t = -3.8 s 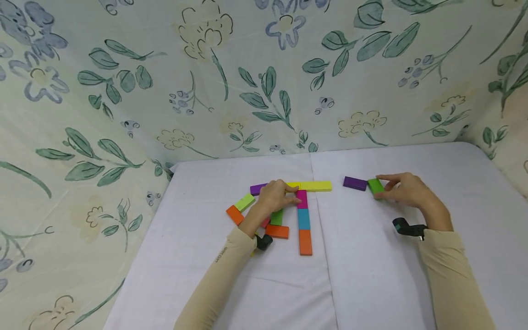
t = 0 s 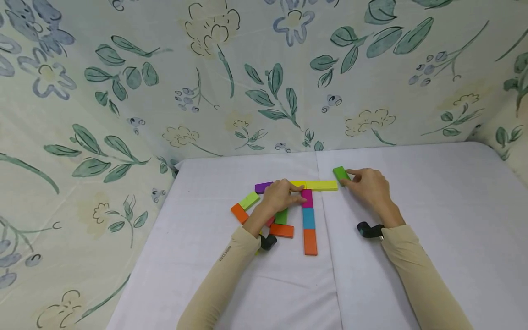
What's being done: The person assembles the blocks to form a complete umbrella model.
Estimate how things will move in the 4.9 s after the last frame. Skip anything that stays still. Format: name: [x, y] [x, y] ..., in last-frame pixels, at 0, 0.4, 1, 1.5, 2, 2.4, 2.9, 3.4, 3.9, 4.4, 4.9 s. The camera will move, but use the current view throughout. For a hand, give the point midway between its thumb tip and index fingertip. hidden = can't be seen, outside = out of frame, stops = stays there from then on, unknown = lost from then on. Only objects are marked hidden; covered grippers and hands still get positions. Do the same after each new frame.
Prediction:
dark purple block: [366, 184] [366, 184] [366, 184] [366, 184] [366, 184] [366, 184] [366, 184] [372, 183] [371, 183] [362, 167] [342, 160]
right hand: [350, 176] [347, 175] [349, 178] [347, 178] [346, 178] [365, 174] [381, 184] [379, 184] [380, 183] [370, 169] [351, 161]

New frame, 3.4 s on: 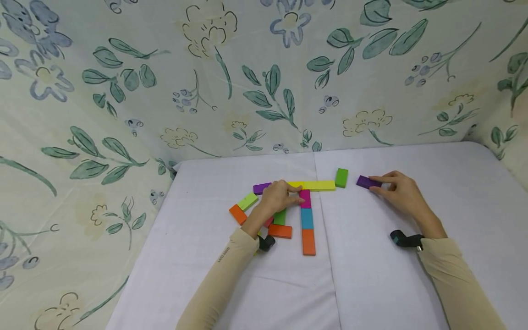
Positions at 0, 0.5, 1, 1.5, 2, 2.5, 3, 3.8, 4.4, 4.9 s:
dark purple block: [369, 183] [368, 183] [359, 168] [340, 160] [331, 162] [327, 163] stops
right hand: [376, 184] [377, 183] [367, 169] [348, 161] [338, 161] [334, 164] [335, 165] [342, 166] stops

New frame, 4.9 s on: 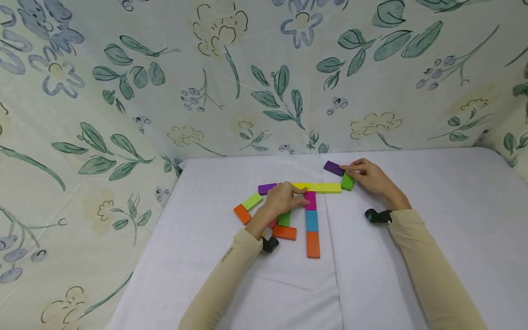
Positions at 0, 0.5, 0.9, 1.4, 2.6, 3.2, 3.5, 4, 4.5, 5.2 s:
bright purple block: [266, 189] [266, 189] [266, 189] [266, 189] [268, 188] [268, 189] [269, 188] [269, 180] [284, 169] [309, 163]
left hand: [313, 197] [313, 196] [312, 196] [312, 197] [273, 189] [271, 189] [273, 189] [274, 180] [288, 169] [313, 162]

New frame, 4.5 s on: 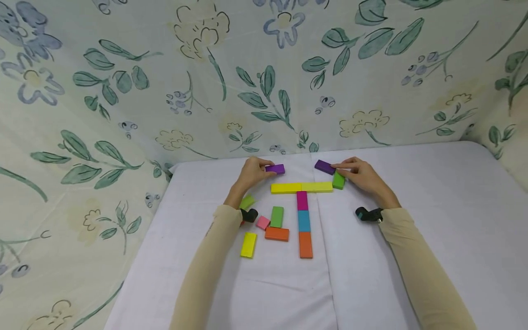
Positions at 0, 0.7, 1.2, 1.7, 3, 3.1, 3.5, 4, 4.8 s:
bright purple block: [275, 170] [299, 162] [302, 164] [302, 163] [307, 160] stops
left hand: [279, 170] [304, 162] [303, 164] [302, 162] [304, 158] [302, 158] [304, 159] [304, 158] [271, 178]

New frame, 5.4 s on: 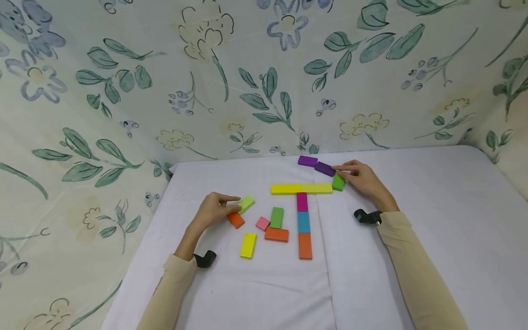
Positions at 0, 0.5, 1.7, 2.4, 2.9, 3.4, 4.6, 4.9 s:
light lime green block: [245, 204] [249, 203] [250, 201] [258, 180] [280, 161] [286, 162] stops
left hand: [244, 204] [248, 207] [252, 204] [260, 182] [283, 162] [286, 164] stops

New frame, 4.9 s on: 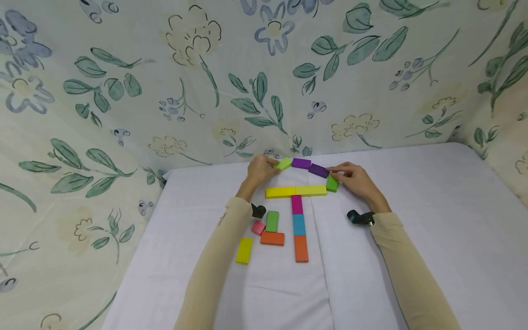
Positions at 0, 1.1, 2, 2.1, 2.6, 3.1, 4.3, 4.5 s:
orange block: [230, 224] [230, 224] [232, 220] [232, 219] [233, 219] [233, 218] [247, 188] [251, 181]
left hand: [283, 166] [235, 199] [235, 220] [232, 219] [236, 221] [239, 219] [252, 188] [257, 182]

